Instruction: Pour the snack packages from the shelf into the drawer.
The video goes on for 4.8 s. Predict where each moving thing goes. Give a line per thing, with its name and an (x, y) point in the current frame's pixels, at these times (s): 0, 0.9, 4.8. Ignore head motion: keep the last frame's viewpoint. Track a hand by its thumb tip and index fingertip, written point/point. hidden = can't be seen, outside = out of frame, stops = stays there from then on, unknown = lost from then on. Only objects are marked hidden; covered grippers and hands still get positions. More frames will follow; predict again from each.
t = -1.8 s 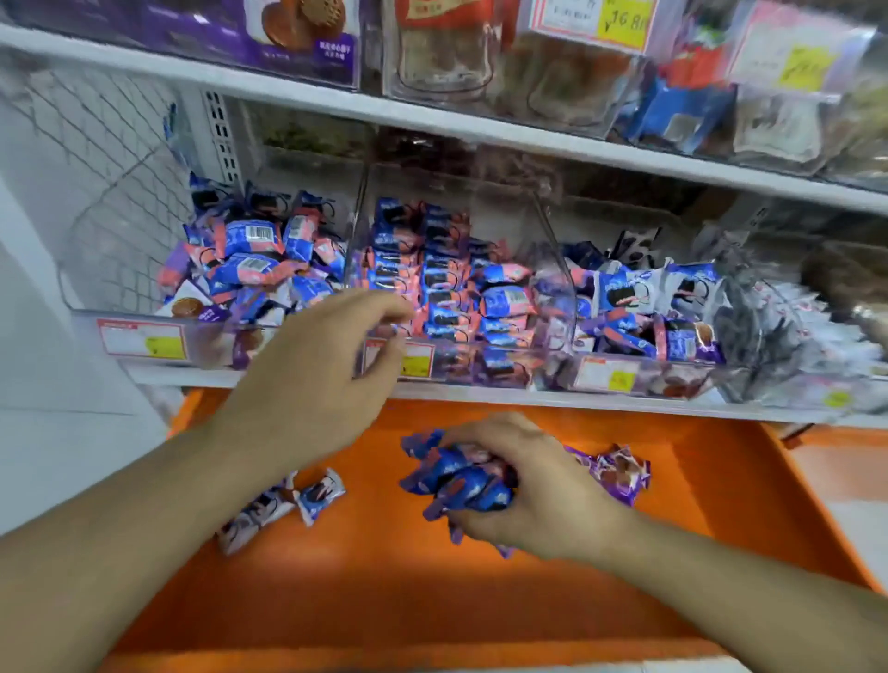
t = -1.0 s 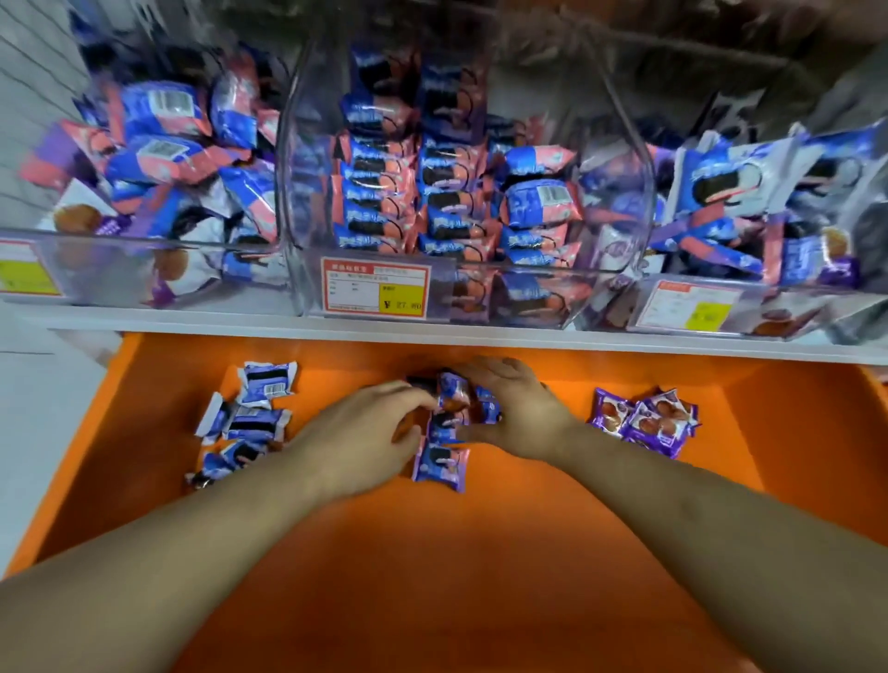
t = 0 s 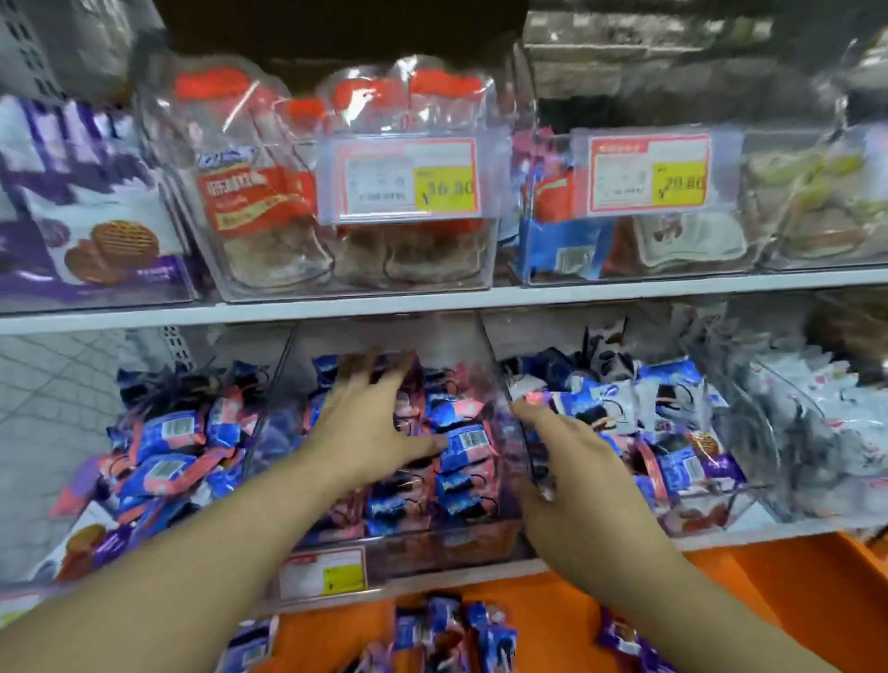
handful of blue and pink cookie packets: (458, 419) (453, 419) (440, 647)
left hand: (449, 442)/(410, 353) (456, 465)/(448, 421) (245, 537)/(263, 477)
right hand: (523, 474)/(512, 391) (519, 472)/(504, 420) (367, 548)/(339, 504)

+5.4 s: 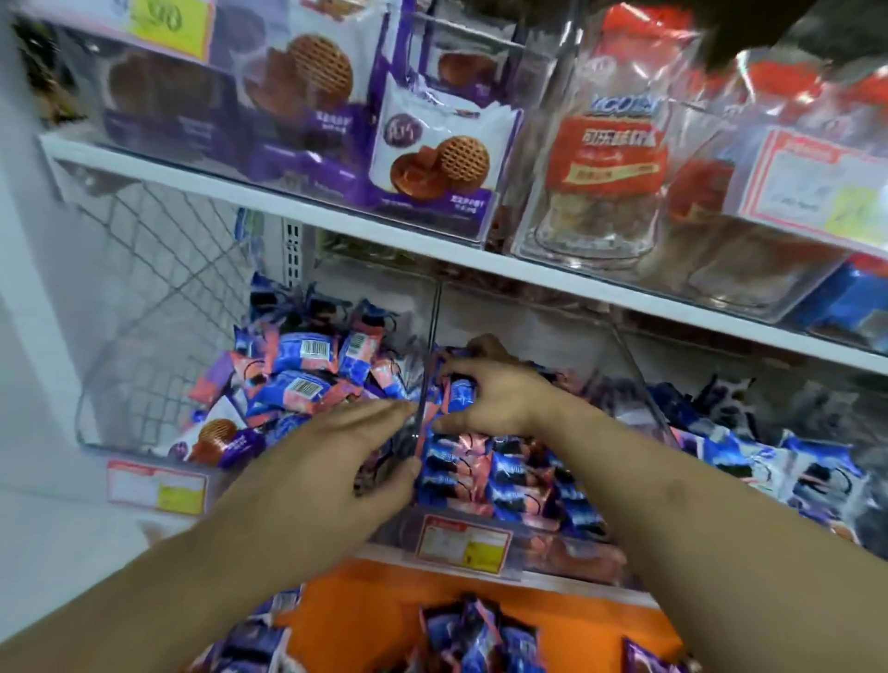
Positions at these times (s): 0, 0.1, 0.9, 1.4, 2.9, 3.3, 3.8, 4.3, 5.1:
handful of blue and pink cookie packets: (457, 395) (464, 396) (464, 403) (516, 401) (490, 652) (470, 628) stops
handful of blue and pink cookie packets: hidden hidden hidden hidden (561, 408) (561, 408) (571, 402) (558, 415) (542, 400)
left hand: (420, 451)/(418, 376) (421, 453)/(420, 375) (422, 450)/(414, 370) (429, 455)/(420, 369) outside/(501, 633) (701, 604)/(707, 562) (614, 451)/(585, 367) (597, 461)/(581, 394) (585, 419)/(571, 397)
right hand: (431, 431)/(433, 373) (442, 428)/(441, 388) (458, 428)/(462, 392) (535, 419)/(542, 397) outside/(531, 670) (709, 529)/(693, 466) (694, 517)/(681, 456) (691, 525)/(678, 469) (689, 525)/(677, 471)

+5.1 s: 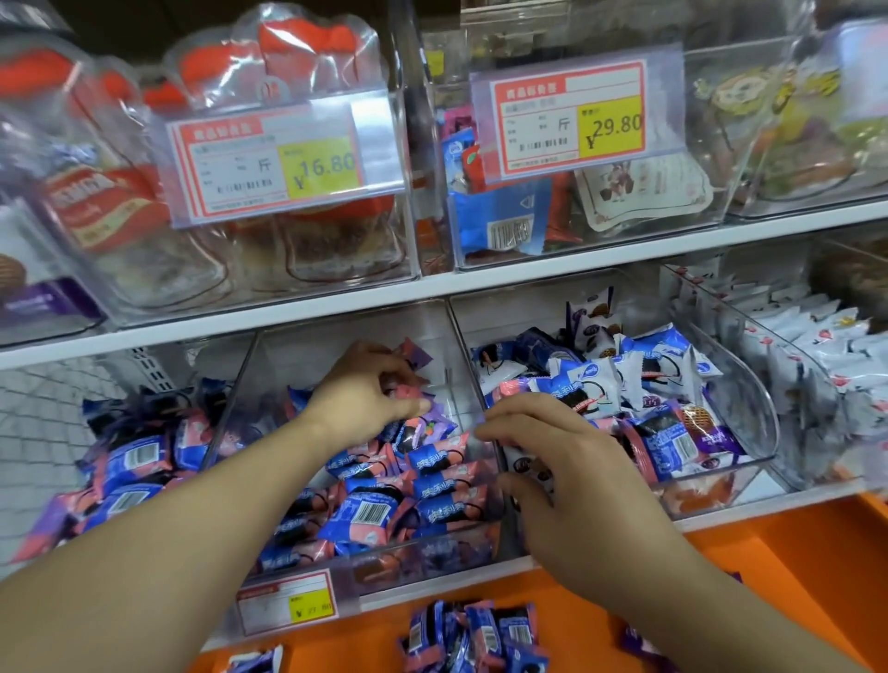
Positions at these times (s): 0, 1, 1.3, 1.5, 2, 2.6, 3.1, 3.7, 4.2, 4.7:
handful of blue and pink cookie packets: (412, 398) (392, 505) outside outside outside (444, 667) stops
handful of blue and pink cookie packets: (328, 403) (328, 403) (328, 403) (328, 403) (328, 403) (328, 403) (328, 403) (312, 409) (328, 393) (341, 482)
left hand: (432, 406)/(416, 389) (344, 540)/(328, 536) outside outside outside/(437, 622) (211, 607)/(224, 503) (189, 548)/(179, 462) (205, 537)/(204, 458) (199, 543)/(199, 463) (181, 596)/(165, 479)
right hand: (507, 483)/(472, 436) (502, 513)/(457, 439) (520, 556)/(493, 459) (510, 528)/(487, 442) (513, 521)/(488, 444) (384, 568)/(382, 464) (277, 457)/(310, 367) (292, 452)/(294, 393) (317, 421)/(322, 381) (312, 522)/(309, 437)

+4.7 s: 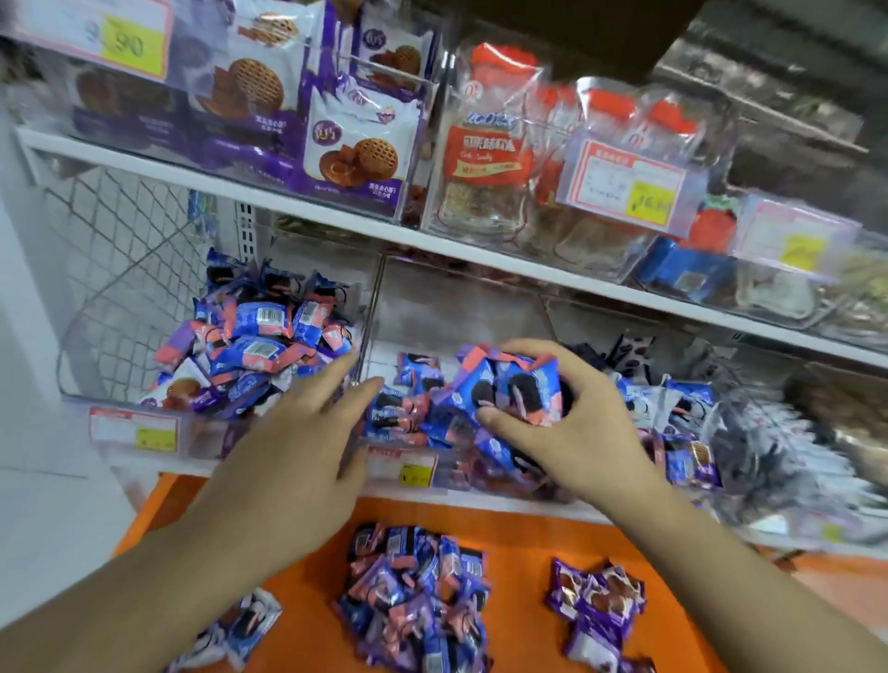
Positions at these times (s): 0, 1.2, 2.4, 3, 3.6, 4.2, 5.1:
handful of blue and pink cookie packets: (502, 400) (409, 567) (409, 567) (409, 567) (409, 567) hidden hidden
handful of blue and pink cookie packets: (405, 405) (405, 405) (396, 400) (403, 387) (486, 374) (418, 618) (431, 590)
left hand: (379, 433)/(388, 348) (387, 443)/(378, 347) (389, 419)/(394, 340) (388, 424)/(393, 344) (375, 431)/(384, 350) (372, 434)/(379, 361) (402, 452)/(409, 374)
right hand: (484, 417)/(500, 361) (427, 587)/(415, 544) (381, 434)/(391, 365) (396, 430)/(394, 364) (464, 427)/(465, 338) outside/(419, 574) (576, 444)/(576, 393)

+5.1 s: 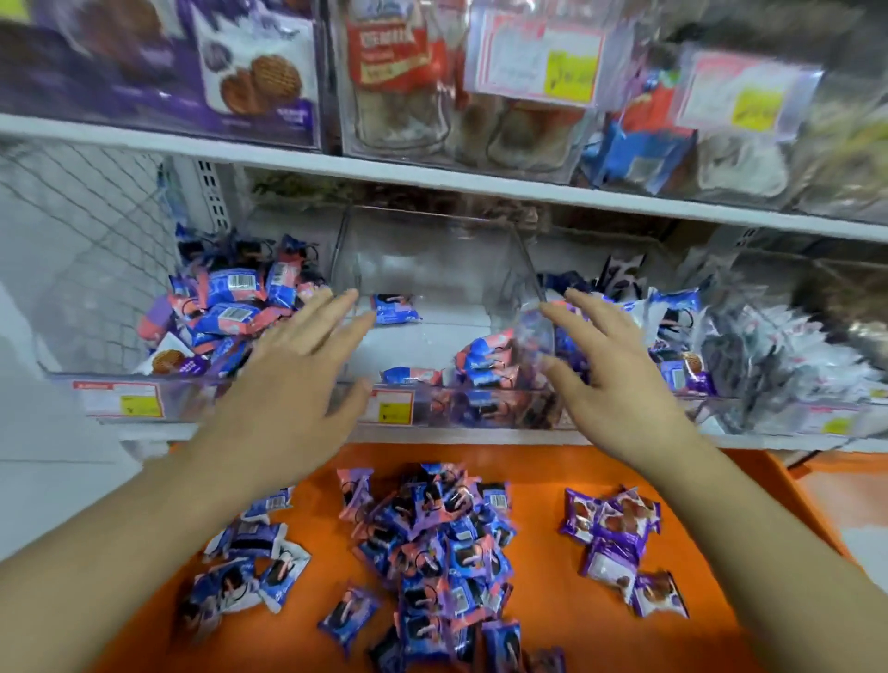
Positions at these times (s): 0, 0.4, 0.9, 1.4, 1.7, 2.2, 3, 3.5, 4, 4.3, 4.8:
handful of blue and pink cookie packets: (488, 364) (490, 358) (470, 355) (461, 318) (458, 370) (445, 536) (439, 516) stops
handful of blue and pink cookie packets: (412, 377) (412, 377) (412, 377) (412, 377) (412, 377) (412, 377) (412, 377) (411, 361) (386, 293) (391, 312) (460, 370)
left hand: (370, 380)/(369, 306) (505, 378)/(512, 337) (490, 376)/(494, 339) (490, 316)/(486, 282) (499, 378)/(502, 322) (469, 562)/(465, 521) (431, 437)/(447, 377) (347, 337)/(340, 263) (339, 334)/(332, 258) (336, 338)/(328, 261) (348, 370)/(339, 285)
right hand: (549, 357)/(546, 307) (559, 354)/(546, 302) (557, 348)/(548, 300) (559, 348)/(550, 299) (561, 345)/(552, 297) (558, 345)/(548, 301) (551, 357)/(544, 301) (424, 384)/(389, 345) (379, 321)/(375, 282) (385, 340)/(388, 306) (450, 406)/(451, 343)

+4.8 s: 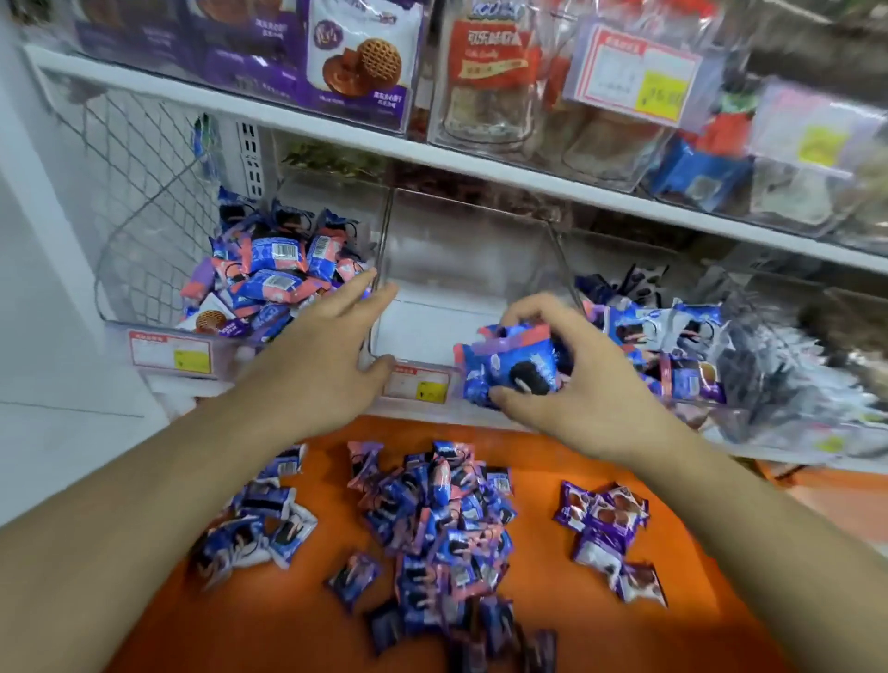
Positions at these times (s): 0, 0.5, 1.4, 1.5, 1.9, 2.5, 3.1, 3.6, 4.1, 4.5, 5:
handful of blue and pink cookie packets: (509, 365) (473, 550) (482, 556) stops
single blue and pink cookie packet: hidden hidden hidden hidden hidden (283, 258) (283, 258) (277, 256) (269, 263) (228, 267) (417, 458)
left hand: (398, 354)/(396, 273) (405, 499)/(412, 474) (398, 490)/(389, 451) (402, 510)/(384, 472) (410, 551)/(387, 502) (473, 458)/(464, 405) (175, 317)/(200, 268) (189, 314)/(187, 277) (194, 304)/(185, 262) (226, 309)/(166, 205) (341, 405)/(332, 266)
right hand: (499, 398)/(507, 339) (463, 596)/(462, 498) (499, 507)/(508, 475) (495, 509)/(509, 481) (491, 527)/(499, 498) (528, 484)/(517, 438) (239, 283)/(244, 203) (266, 273)/(247, 227) (276, 246)/(257, 225) (278, 257)/(255, 254) (464, 453)/(444, 455)

